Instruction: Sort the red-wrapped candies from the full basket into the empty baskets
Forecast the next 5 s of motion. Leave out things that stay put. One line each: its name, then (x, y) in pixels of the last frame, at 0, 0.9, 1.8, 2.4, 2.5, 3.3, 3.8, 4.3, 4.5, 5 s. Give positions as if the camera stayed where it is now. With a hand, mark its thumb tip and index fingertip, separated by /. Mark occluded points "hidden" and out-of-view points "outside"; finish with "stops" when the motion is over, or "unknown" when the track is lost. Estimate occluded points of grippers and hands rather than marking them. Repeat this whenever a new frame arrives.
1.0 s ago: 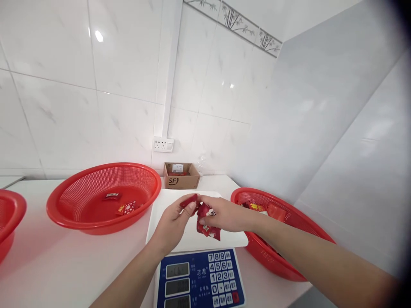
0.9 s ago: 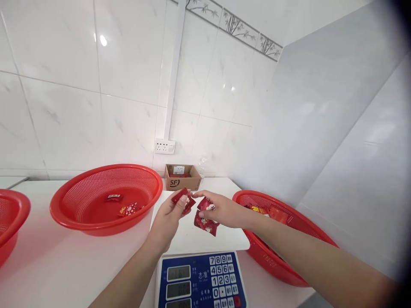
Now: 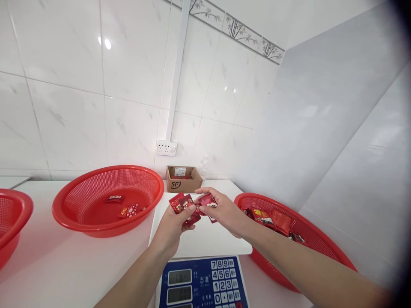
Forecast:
red candy with yellow print: (178, 203) (169, 194) (180, 202) (182, 204) (182, 203) (193, 227) (190, 229) (188, 230) (189, 229) (194, 226)
dark red candy: (190, 212) (184, 204) (211, 239) (213, 237) (214, 237) (205, 229) (205, 232) (204, 231) (205, 229) (212, 229)
red candy with white patch: (207, 203) (216, 215) (209, 213) (204, 211) stops
left hand: (196, 203)/(193, 200) (185, 193)/(181, 189) (191, 203)/(184, 193) (192, 204)/(186, 193) (192, 203)/(185, 192) (192, 233)/(198, 225) (187, 237)/(195, 226) (189, 223)/(188, 223) (193, 230)/(196, 232) (198, 227)/(200, 228)
right hand: (199, 208)/(195, 194) (219, 217)/(213, 204) (208, 220)/(203, 221) (212, 238)/(202, 226) (210, 236)/(199, 223) (200, 214)/(195, 213) (198, 221)/(192, 218) (203, 225)/(196, 221) (207, 236)/(198, 233) (220, 231)/(209, 233)

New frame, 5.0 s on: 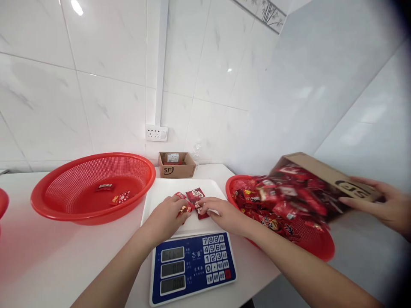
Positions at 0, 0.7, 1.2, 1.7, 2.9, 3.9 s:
red candy with white characters: hidden hidden (240, 185) (199, 197) (185, 198) (180, 196)
left hand: (189, 210)/(191, 210) (179, 194)/(178, 191) (186, 196)/(187, 197) (192, 197)/(189, 208) (175, 182)/(173, 177) (175, 183)/(175, 179)
right hand: (211, 211)/(200, 214) (238, 203)/(238, 201) (234, 184)/(237, 189) (199, 199)/(192, 192) (195, 194)/(193, 191) (183, 191)/(177, 190)

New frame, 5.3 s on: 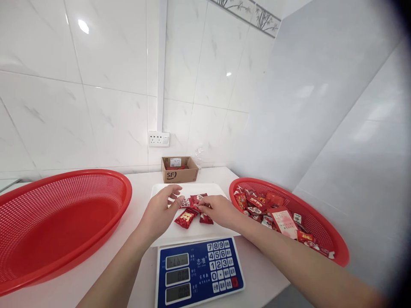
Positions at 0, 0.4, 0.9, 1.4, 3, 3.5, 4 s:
red candy with yellow print: (186, 218) (186, 219) (187, 217) (187, 220) (110, 189) stops
red plastic basket: (58, 224) (58, 224) (58, 224) (58, 224) (110, 193) (117, 190) (117, 190)
left hand: (182, 195)/(182, 190) (192, 215)/(195, 217) (192, 223)/(195, 214) (192, 226)/(197, 212) (155, 188)/(149, 184) (190, 206)/(192, 200) (155, 179)/(157, 177)
right hand: (200, 206)/(200, 213) (201, 210)/(196, 207) (200, 199)/(195, 198) (209, 219)/(202, 214) unknown

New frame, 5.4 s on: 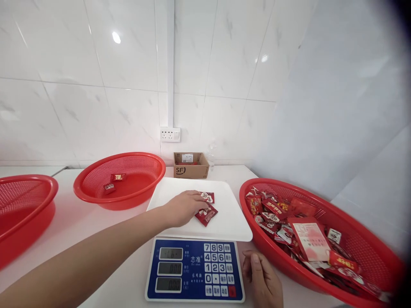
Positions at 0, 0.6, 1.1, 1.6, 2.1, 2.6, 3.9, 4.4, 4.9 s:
dark red candy: (206, 215) (205, 210) (205, 210) (205, 210) (198, 196) (111, 190) stops
red candy with white patch: (207, 197) (207, 197) (207, 198) hidden hidden (131, 182) stops
left hand: (197, 210)/(210, 210) (160, 177)/(163, 176) (201, 199)/(210, 196) (171, 173)/(173, 166) (188, 203)/(199, 201) (154, 195)/(151, 190) (168, 195)/(172, 188) (168, 198)/(175, 191) (170, 200)/(176, 192)
right hand: (253, 253)/(244, 257) (251, 253)/(242, 257) (253, 254)/(243, 258) (252, 254)/(242, 258) (254, 254)/(244, 259) (249, 252)/(240, 260) (268, 242)/(258, 222) (263, 232)/(252, 226) (271, 205)/(267, 202)

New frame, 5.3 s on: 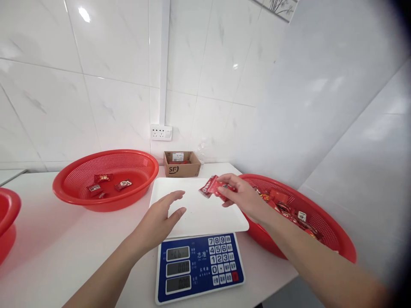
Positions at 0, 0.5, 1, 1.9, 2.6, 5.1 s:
dark red candy with white lettering: (208, 187) (184, 198) (184, 198) (185, 198) (185, 195) (187, 191)
bright red candy: (220, 189) (206, 195) (205, 194) (193, 190) (196, 189) (203, 191)
left hand: (183, 206)/(184, 193) (189, 222)/(192, 214) (185, 218)/(187, 207) (178, 209)/(182, 201) (179, 209)/(183, 201) (179, 209)/(180, 199)
right hand: (217, 186)/(216, 181) (205, 195)/(201, 187) (207, 197)/(201, 194) (194, 198)/(183, 195) (199, 205)/(181, 197) (250, 217)/(247, 217)

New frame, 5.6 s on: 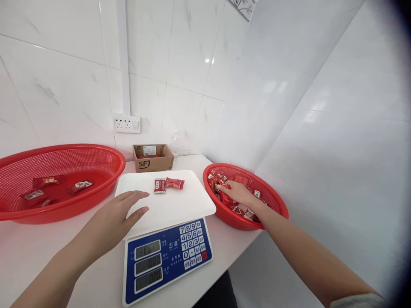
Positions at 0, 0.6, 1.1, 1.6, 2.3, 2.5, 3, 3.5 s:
red and white candy: hidden hidden (225, 173) (172, 202) (172, 194) (164, 197) (159, 200) (162, 203)
right hand: (218, 186)/(227, 193) (217, 193)/(218, 189) (219, 171)/(217, 171) (180, 206)/(171, 209) (178, 195)/(173, 198) (173, 199)/(164, 201) (166, 205)/(156, 207) (173, 205)/(163, 211)

